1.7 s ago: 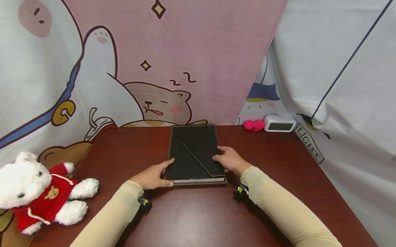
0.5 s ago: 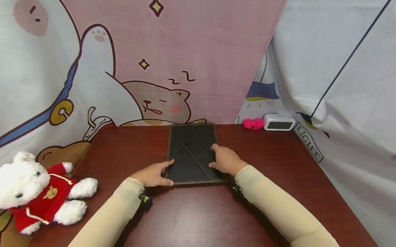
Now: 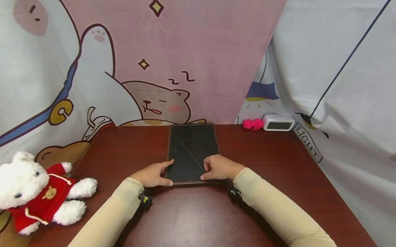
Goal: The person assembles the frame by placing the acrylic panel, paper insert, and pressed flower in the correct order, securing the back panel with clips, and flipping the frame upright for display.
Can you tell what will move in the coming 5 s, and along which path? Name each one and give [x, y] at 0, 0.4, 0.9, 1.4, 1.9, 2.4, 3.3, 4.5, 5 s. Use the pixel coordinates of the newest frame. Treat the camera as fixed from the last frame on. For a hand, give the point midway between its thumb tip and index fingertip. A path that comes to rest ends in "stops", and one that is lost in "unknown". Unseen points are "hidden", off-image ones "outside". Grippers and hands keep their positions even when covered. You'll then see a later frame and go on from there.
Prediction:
right hand: [209, 177] [209, 178] [209, 177] [209, 177] [208, 178] [205, 178] [204, 177] [203, 179] [201, 182]

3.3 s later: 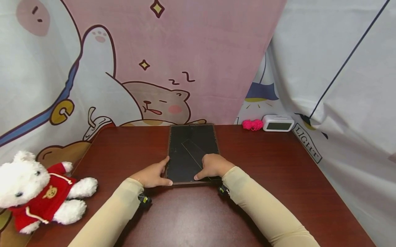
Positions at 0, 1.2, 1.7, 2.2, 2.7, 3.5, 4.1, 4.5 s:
right hand: [204, 177] [203, 179] [201, 182] [201, 179] [201, 177] [210, 168] [224, 168] [223, 168]

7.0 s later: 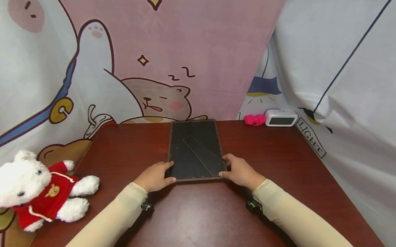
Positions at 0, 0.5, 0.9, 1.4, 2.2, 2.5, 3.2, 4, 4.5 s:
left hand: [178, 171] [177, 169] [176, 169] [176, 169] [178, 172] [178, 175] [177, 161] [174, 158] [174, 159]
right hand: [226, 166] [227, 171] [226, 174] [226, 174] [226, 154] [223, 148] [220, 147] [218, 147] [217, 145]

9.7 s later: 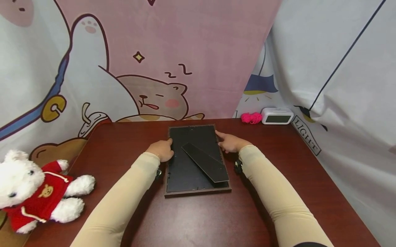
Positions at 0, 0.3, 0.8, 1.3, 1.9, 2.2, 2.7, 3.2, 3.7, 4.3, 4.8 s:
right hand: [221, 138] [221, 138] [220, 137] [203, 132] [196, 132] [196, 133] [195, 133] [195, 134] [197, 133] [212, 136] [220, 149]

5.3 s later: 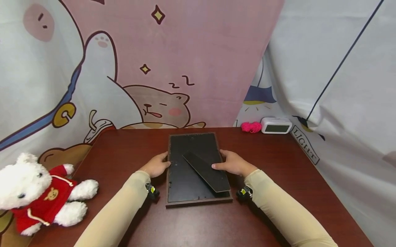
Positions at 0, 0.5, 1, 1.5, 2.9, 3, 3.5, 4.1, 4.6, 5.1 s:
brown wooden picture frame with black back panel and stand: [196, 167] [191, 152] [186, 140] [184, 135] [186, 129] [188, 129] [192, 131] [191, 133] [191, 135] [193, 142]
left hand: [173, 156] [165, 143] [161, 138] [161, 140] [177, 151] [179, 152] [187, 156] [183, 154] [189, 159] [202, 169]
right hand: [220, 158] [219, 146] [212, 146] [205, 152] [213, 151] [214, 151] [218, 153] [211, 161] [211, 160] [223, 147]

